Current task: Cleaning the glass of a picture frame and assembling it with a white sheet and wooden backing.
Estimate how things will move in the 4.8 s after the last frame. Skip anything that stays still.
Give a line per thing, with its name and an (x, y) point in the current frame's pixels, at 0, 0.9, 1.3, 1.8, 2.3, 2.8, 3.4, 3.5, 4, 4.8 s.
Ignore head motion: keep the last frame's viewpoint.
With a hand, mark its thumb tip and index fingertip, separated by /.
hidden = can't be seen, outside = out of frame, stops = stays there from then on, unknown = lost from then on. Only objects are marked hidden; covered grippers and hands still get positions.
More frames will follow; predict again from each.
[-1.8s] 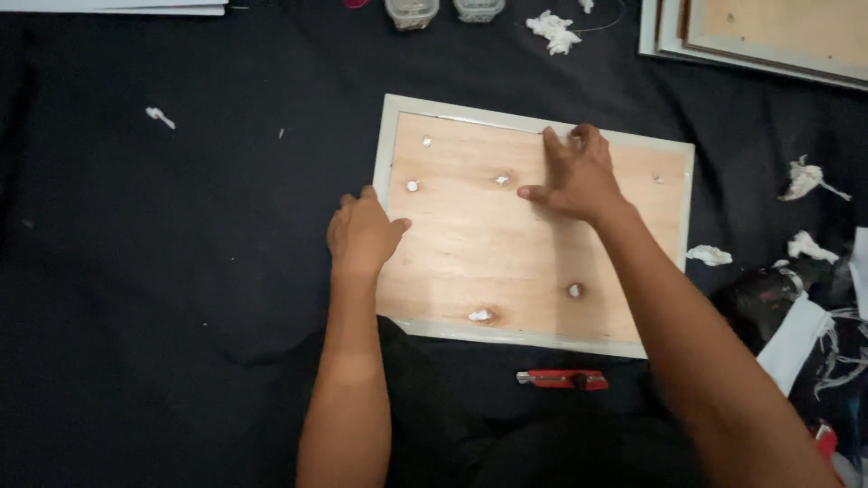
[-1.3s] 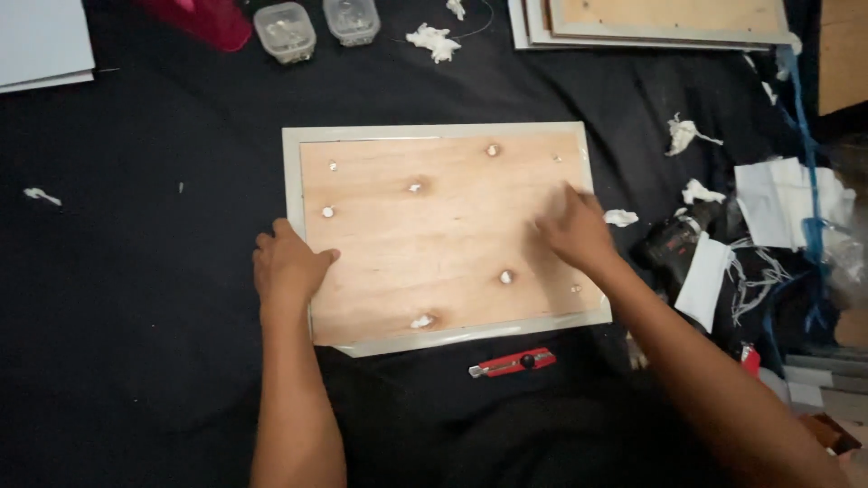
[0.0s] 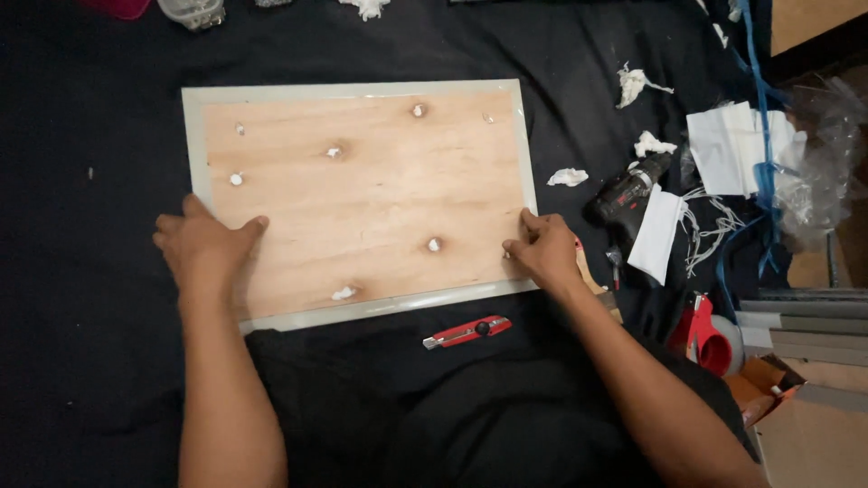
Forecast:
plywood backing board: (366, 202) (368, 198) (368, 202) (367, 205) (388, 205) (382, 201) stops
left hand: (262, 222)/(185, 197) (475, 282)/(457, 237) (483, 290)/(468, 239) (509, 283)/(501, 235) (513, 284)/(528, 252) (506, 279)/(523, 252) (507, 278)/(522, 253) (511, 278)/(521, 250) (510, 228)/(483, 168) (503, 168)/(465, 114)
right hand: (507, 245)/(524, 212) (524, 254)/(522, 252) (524, 251)/(521, 251) (526, 245)/(524, 246) (523, 239)/(538, 247) (524, 232)/(532, 242) (523, 228)/(535, 241) (530, 226)/(538, 241) (524, 252)/(541, 234) (520, 252)/(536, 218)

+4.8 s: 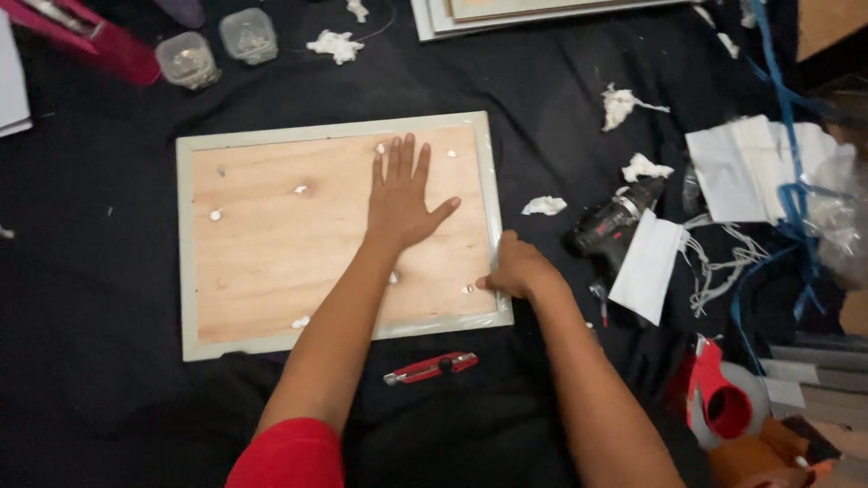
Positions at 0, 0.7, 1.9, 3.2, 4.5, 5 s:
left hand: (462, 201)/(429, 149) (491, 215)/(434, 153) (487, 164)/(443, 130) (456, 183)/(422, 132) (452, 189)/(422, 136) (452, 189)/(422, 136)
right hand: (483, 285)/(508, 250) (502, 217)/(512, 221) (482, 182)/(497, 185) (488, 185)/(500, 182) (437, 133)/(443, 129) (439, 134)/(450, 132)

